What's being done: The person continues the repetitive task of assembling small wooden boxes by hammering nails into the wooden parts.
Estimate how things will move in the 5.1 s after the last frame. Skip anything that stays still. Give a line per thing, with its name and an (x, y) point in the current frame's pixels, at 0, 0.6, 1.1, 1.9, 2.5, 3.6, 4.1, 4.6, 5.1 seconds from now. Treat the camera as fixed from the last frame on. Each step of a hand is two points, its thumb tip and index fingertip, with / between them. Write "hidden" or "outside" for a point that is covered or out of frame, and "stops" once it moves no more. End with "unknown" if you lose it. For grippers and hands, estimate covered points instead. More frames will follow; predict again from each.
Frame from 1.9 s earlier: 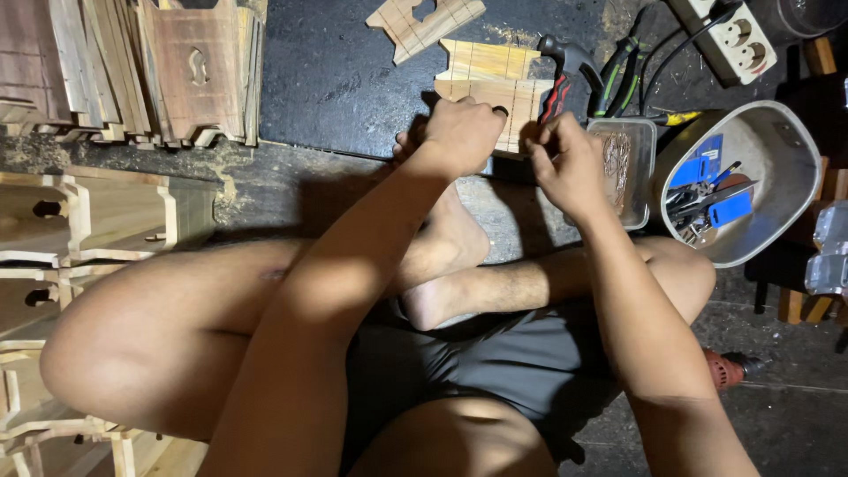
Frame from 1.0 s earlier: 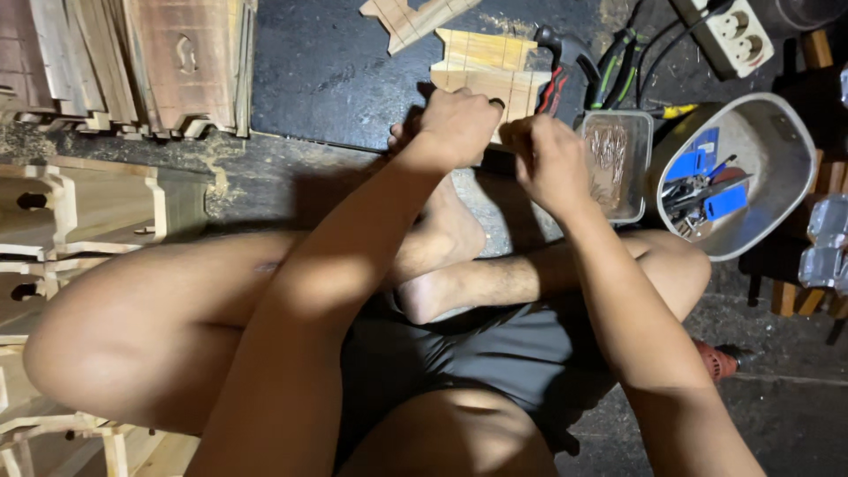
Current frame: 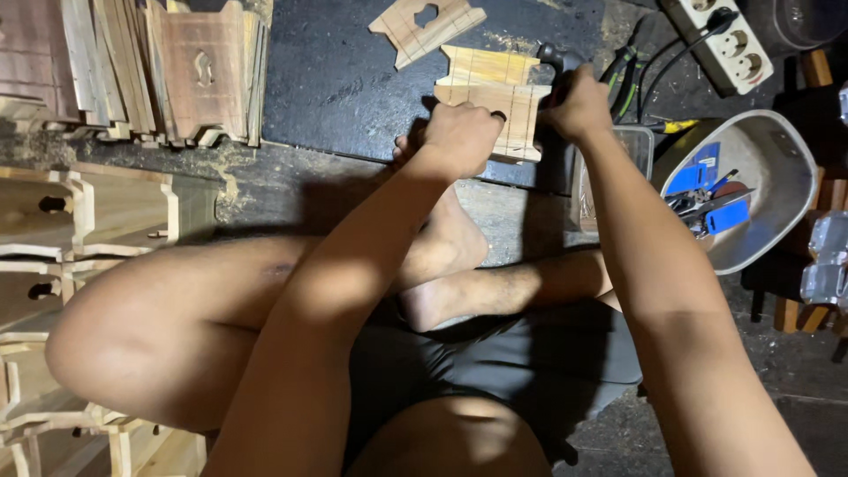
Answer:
claw hammer with red and black handle: (562, 74) (604, 131) (582, 171) (557, 168) (542, 171) (545, 172) (565, 95) stops
left hand: (474, 145)/(490, 136) (472, 146)/(488, 138) (477, 148)/(489, 133) (477, 150)/(485, 139) (478, 155)/(485, 139) (485, 131)/(486, 133) (446, 150)/(457, 104) (436, 146)/(439, 116) (436, 145)/(437, 135)
right hand: (538, 113)/(572, 84) (585, 187)/(628, 132) (567, 220)/(588, 181) (546, 220)/(555, 178) (538, 221)/(544, 175) (535, 220)/(544, 181) (559, 103)/(571, 90) (587, 198)/(589, 192) (552, 150)/(552, 145)

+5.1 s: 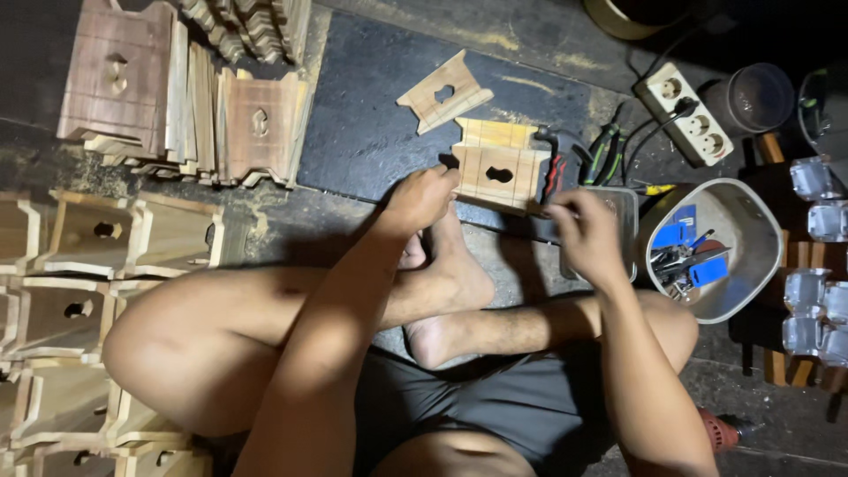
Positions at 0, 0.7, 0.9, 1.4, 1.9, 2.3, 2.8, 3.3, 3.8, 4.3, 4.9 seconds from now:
claw hammer with red and black handle: (556, 159) (556, 159) (556, 159) (556, 159) (556, 159) (556, 157) (595, 159) (494, 204) (490, 203) (487, 207) (497, 193)
wooden box assembly with keyhole cutout: (500, 175) (488, 167) (484, 165) (502, 164) (502, 159) (499, 172) (501, 170) (500, 169) (505, 168) (507, 174) (507, 164)
left hand: (450, 196)/(451, 188) (454, 199)/(452, 181) (456, 197)/(451, 183) (454, 196)/(453, 185) (452, 194)/(451, 185) (458, 203)/(453, 175) (463, 182)/(458, 165) (457, 190)/(464, 169) (463, 182)/(466, 166) (460, 188)/(467, 172) (463, 178)/(459, 161)
right hand: (552, 203)/(552, 199) (481, 192)/(474, 148) (483, 191)/(481, 149) (478, 194)/(469, 161) (467, 193)/(468, 173) (545, 175)/(558, 168) (579, 173)/(595, 161) (496, 243)/(497, 203) (495, 245)/(497, 206) (498, 249)/(493, 206) (501, 235)/(496, 203)

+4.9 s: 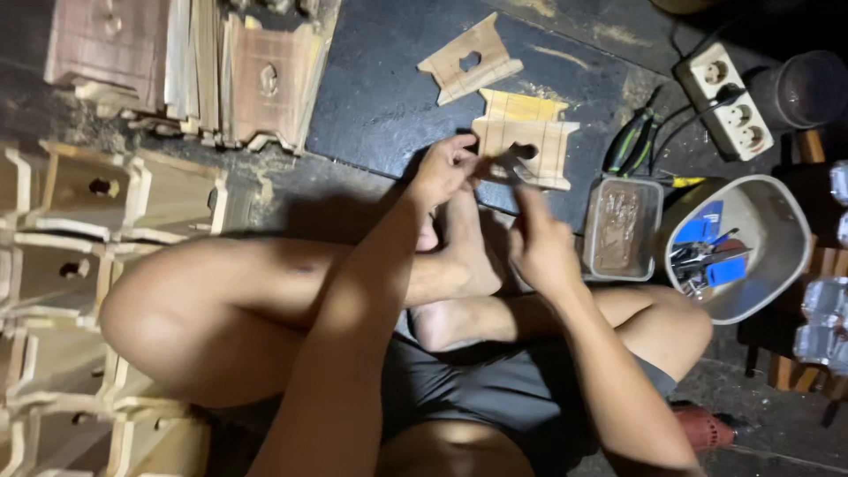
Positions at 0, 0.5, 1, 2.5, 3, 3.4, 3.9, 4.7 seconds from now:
claw hammer with red and black handle: (517, 180) (608, 143) (583, 146) (583, 146) (583, 146) (583, 146) (583, 146) (632, 148)
left hand: (477, 159)/(474, 141) (511, 155)/(460, 103) (510, 166)/(479, 137) (509, 166)/(475, 145) (509, 162)/(476, 142) stops
right hand: (514, 224)/(512, 189) (593, 153)/(611, 142) (590, 231)/(592, 222) (548, 176)/(545, 168) (532, 177)/(538, 155) (527, 176)/(533, 163) (527, 184)/(521, 175) (588, 192)/(614, 169)

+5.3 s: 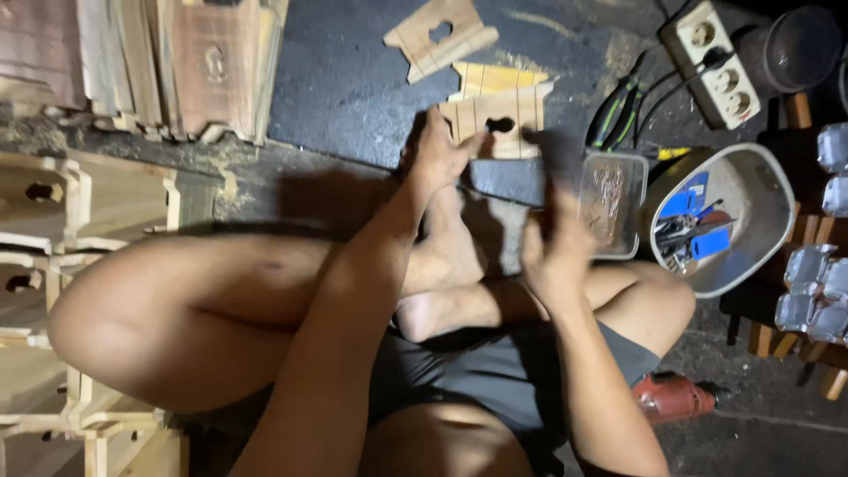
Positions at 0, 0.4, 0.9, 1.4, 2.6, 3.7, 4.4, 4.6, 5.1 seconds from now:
claw hammer with red and black handle: (556, 170) (538, 164) (534, 174) (551, 178) (596, 120) stops
wooden box assembly with keyhole cutout: (498, 123) (498, 122) (499, 127) (497, 125) (578, 166) (520, 141) (496, 125) stops
yellowish wooden panel: (500, 78) (500, 78) (500, 78) (500, 78) (500, 78) (447, 142) (478, 160) stops
left hand: (483, 133)/(448, 115) (484, 136)/(448, 116) (485, 144)/(449, 122) (481, 134)/(452, 119) (551, 229)/(553, 200) (441, 143)/(429, 121) (449, 159)/(448, 145) (450, 161)/(449, 145) (441, 150)/(448, 137)
right hand: (527, 214)/(551, 178) (521, 213)/(536, 167) (523, 219)/(533, 169) (531, 223)/(551, 185) (564, 172)/(578, 166) (503, 193)/(549, 117) (520, 172)/(528, 159) (520, 172)/(533, 154) (526, 176)/(540, 161)

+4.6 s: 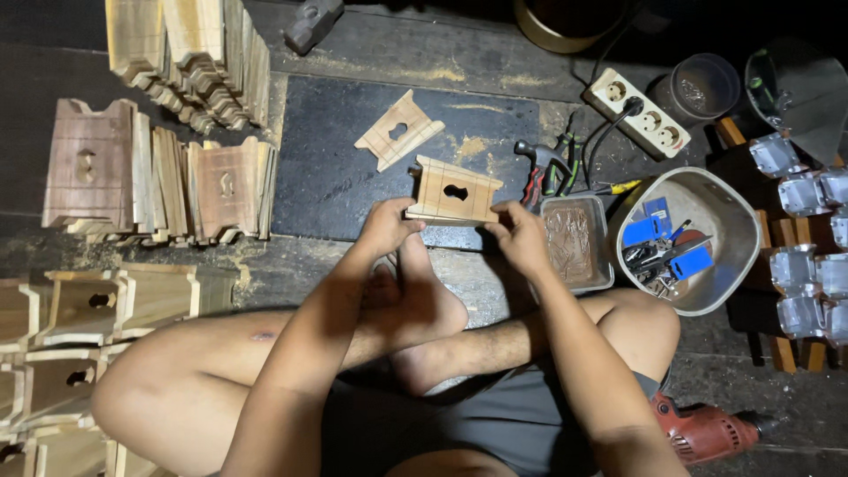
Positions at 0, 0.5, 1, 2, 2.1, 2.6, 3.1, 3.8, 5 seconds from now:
left hand: (422, 226)/(419, 214) (410, 219)/(413, 207) (417, 222)/(415, 210) (459, 221)/(465, 209) stops
right hand: (484, 225)/(491, 208) (490, 228)/(499, 214) (489, 227)/(497, 213) (495, 227)/(498, 218) (528, 211)/(526, 203) (564, 257)/(565, 252) (563, 242)/(564, 238) (507, 240)/(500, 216) (498, 215)/(502, 210)

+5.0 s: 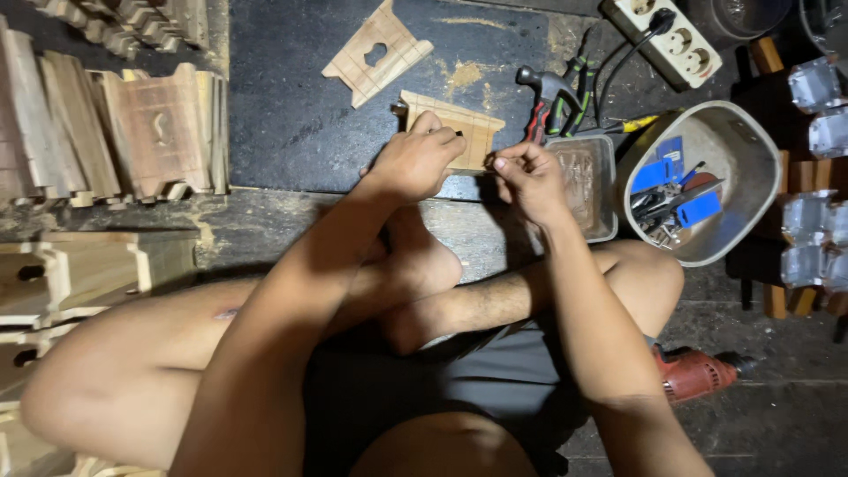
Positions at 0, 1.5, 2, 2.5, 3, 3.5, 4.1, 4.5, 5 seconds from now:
claw hammer with red and black handle: (542, 107) (542, 107) (542, 107) (538, 103) (546, 154) (542, 184) (535, 194) (502, 189) (508, 184)
right hand: (496, 162)/(501, 156) (482, 175)/(484, 153) (480, 167)/(483, 160) (519, 132)/(545, 99) (530, 199)/(563, 142) (524, 215)/(540, 197) (522, 229)/(537, 197) (496, 226)/(506, 194) (497, 219)/(511, 188)

